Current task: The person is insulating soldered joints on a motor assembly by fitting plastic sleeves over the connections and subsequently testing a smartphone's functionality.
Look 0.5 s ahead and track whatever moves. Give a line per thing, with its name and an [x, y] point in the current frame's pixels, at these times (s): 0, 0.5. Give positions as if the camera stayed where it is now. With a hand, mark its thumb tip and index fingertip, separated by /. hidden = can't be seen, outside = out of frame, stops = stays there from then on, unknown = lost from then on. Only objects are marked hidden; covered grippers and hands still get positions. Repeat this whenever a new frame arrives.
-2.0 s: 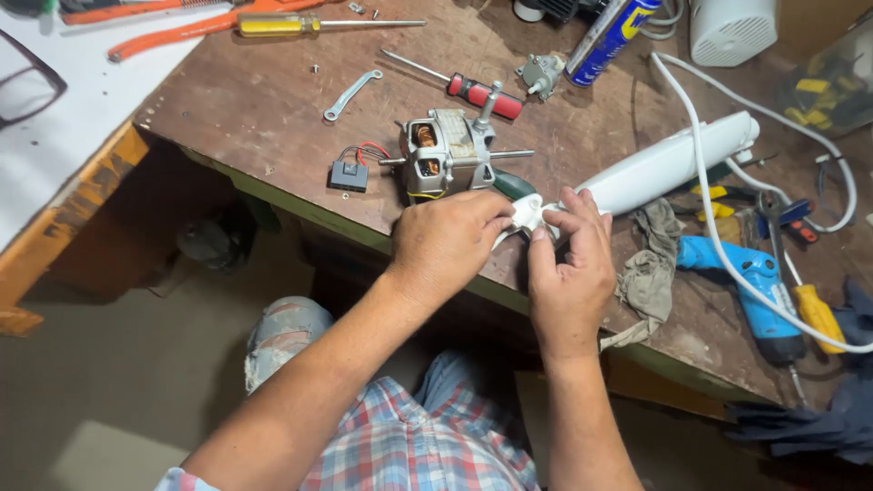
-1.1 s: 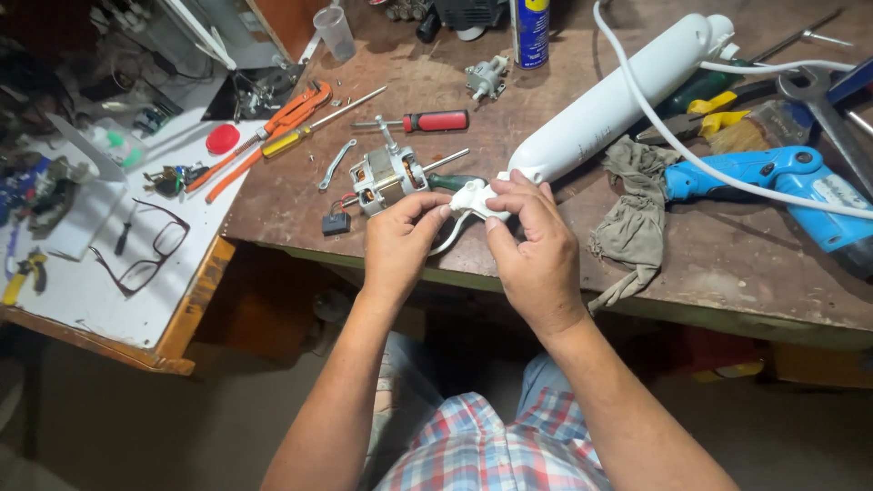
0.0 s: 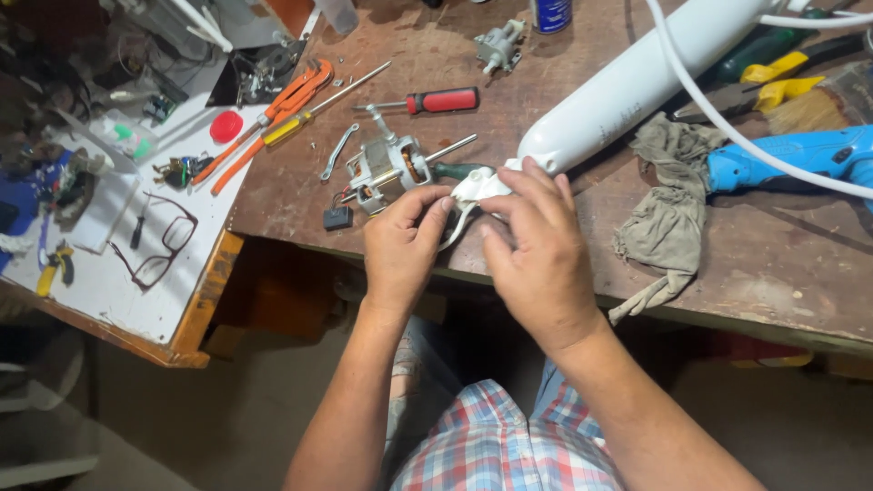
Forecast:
long white plastic fan neck housing: [621, 93] [570, 112]
left hand: [448, 198]/[452, 186] [386, 306]/[385, 286]

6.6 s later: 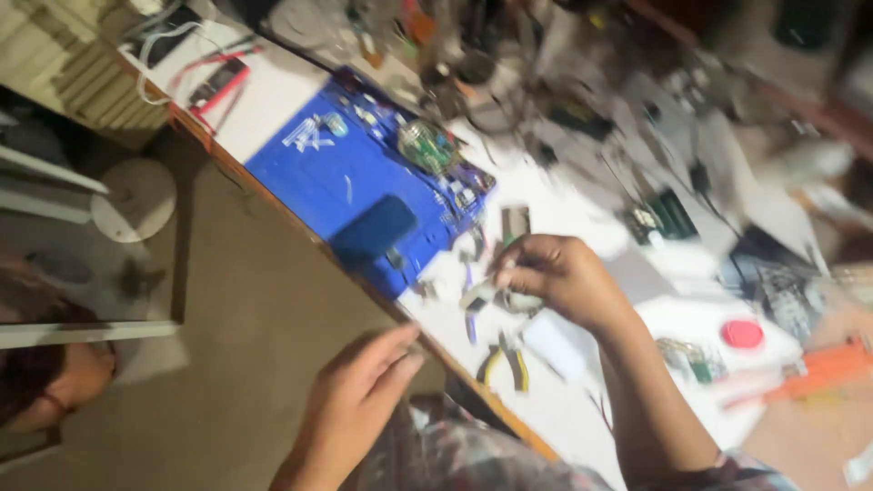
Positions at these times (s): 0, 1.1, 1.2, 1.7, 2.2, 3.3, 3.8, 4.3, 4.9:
small glue bottle with black label: [480, 292] outside outside outside outside outside outside outside outside
white conical glue cap: hidden outside outside outside outside outside outside outside [808, 441]
left hand: [413, 379]/[412, 346] outside outside outside outside outside outside outside [817, 454]/[802, 454]
right hand: [495, 278]/[501, 276] outside outside outside outside outside outside outside outside

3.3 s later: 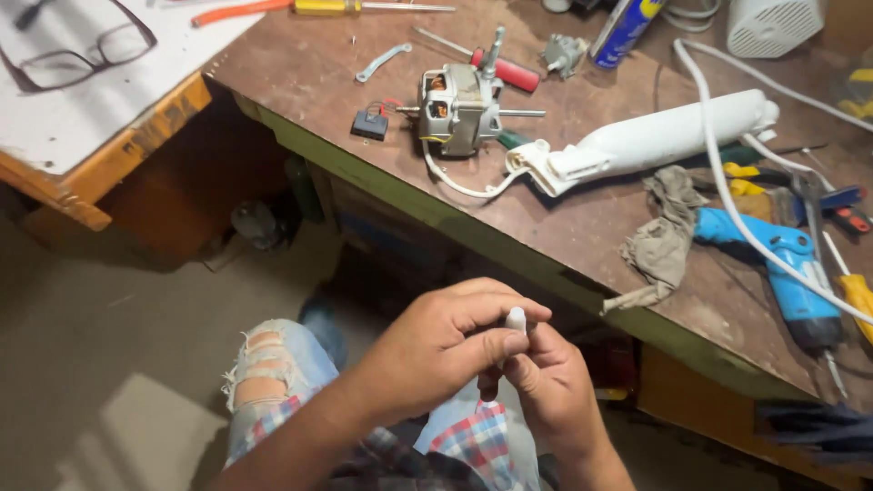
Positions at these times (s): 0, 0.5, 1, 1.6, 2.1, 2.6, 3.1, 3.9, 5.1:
small glue bottle with black label: [516, 341] [505, 252] [485, 275] [571, 205] [573, 184] [568, 182] [667, 201] [603, 225] [604, 219]
white conical glue cap: [516, 319] [488, 210] [473, 226] [338, 60] [343, 69] stops
small white plastic fragment: [490, 188] [490, 188] [490, 188] [490, 188] [490, 188] [490, 188] [490, 188] hidden [521, 215]
left hand: [522, 333]/[540, 326] [508, 218]/[479, 228] [500, 245]/[473, 251] [353, 79]/[335, 79] [363, 89]/[333, 81] [366, 91]/[330, 81] [364, 93]/[336, 68] [465, 186]/[467, 191] [518, 220]/[516, 227]
right hand: [508, 354]/[483, 322] [500, 260]/[511, 259] [471, 287]/[484, 281] [567, 218]/[589, 209] [567, 188]/[586, 178] [561, 187]/[582, 178] [672, 220]/[672, 190] [589, 235]/[607, 226] [566, 254]/[577, 231]

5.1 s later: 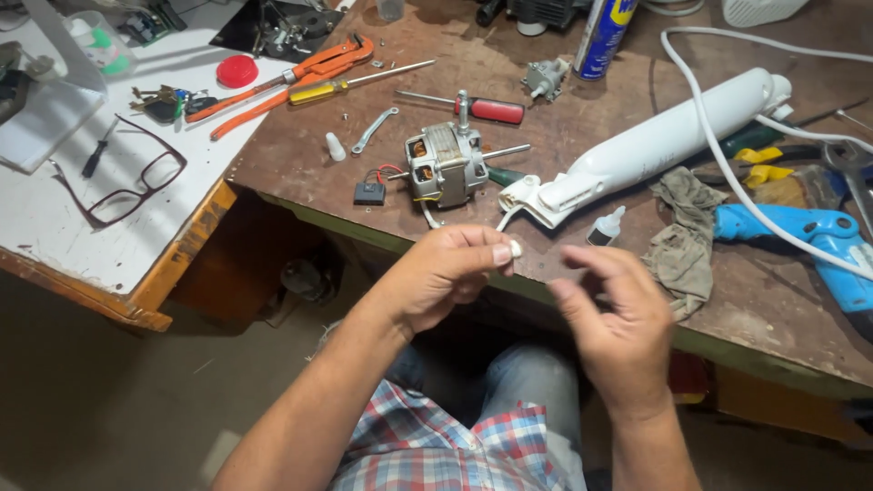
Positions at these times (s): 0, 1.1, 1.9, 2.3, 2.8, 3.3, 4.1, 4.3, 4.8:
small white plastic fragment: [516, 248] [536, 287] [506, 206] [511, 204] stops
long white plastic fan neck housing: [652, 145] [652, 145] [652, 145] [672, 136] [675, 137] [677, 135] [671, 134] stops
left hand: [511, 256]/[512, 261] [529, 286]/[524, 286] [503, 216]/[504, 205] [507, 208]/[506, 202] stops
right hand: [563, 280]/[570, 256] [537, 294]/[537, 291] [623, 184]/[616, 151] [593, 183]/[583, 151] [588, 188]/[581, 155] [585, 187]/[577, 159] [578, 190]/[574, 156] stops

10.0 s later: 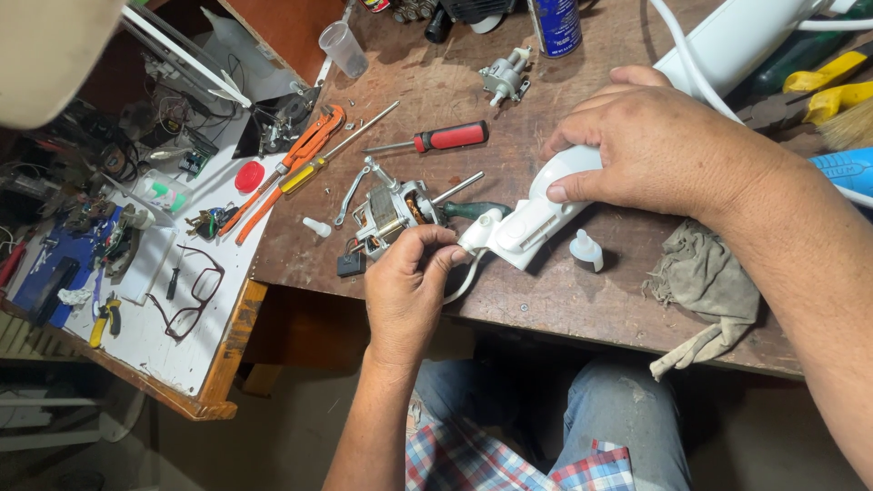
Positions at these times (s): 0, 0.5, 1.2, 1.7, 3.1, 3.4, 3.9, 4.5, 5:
white conical glue cap: [318, 226] [318, 226] [318, 226] [318, 226] [318, 226] [318, 226] [318, 226] [342, 229] hidden
small white plastic fragment: [465, 244] [467, 243] [469, 247] [468, 248] [485, 234] [488, 233] hidden hidden hidden
long white plastic fan neck housing: [662, 95] [663, 95] [668, 97] [665, 97] [633, 116] [629, 119] [583, 169] stops
left hand: [462, 248]/[454, 242] [461, 248]/[454, 243] [466, 250]/[457, 244] [465, 249]/[456, 243] [481, 233]/[477, 230] [485, 232]/[479, 214] [505, 225]/[489, 209] [513, 237]/[518, 237] [517, 230]/[503, 217]
right hand: [557, 199]/[551, 162] [557, 198]/[552, 162] [559, 203]/[553, 168] [560, 202]/[554, 168] [565, 156]/[568, 142] [567, 154]/[566, 135] [425, 199]/[418, 174] [354, 216]/[353, 211] [551, 213]/[549, 176]

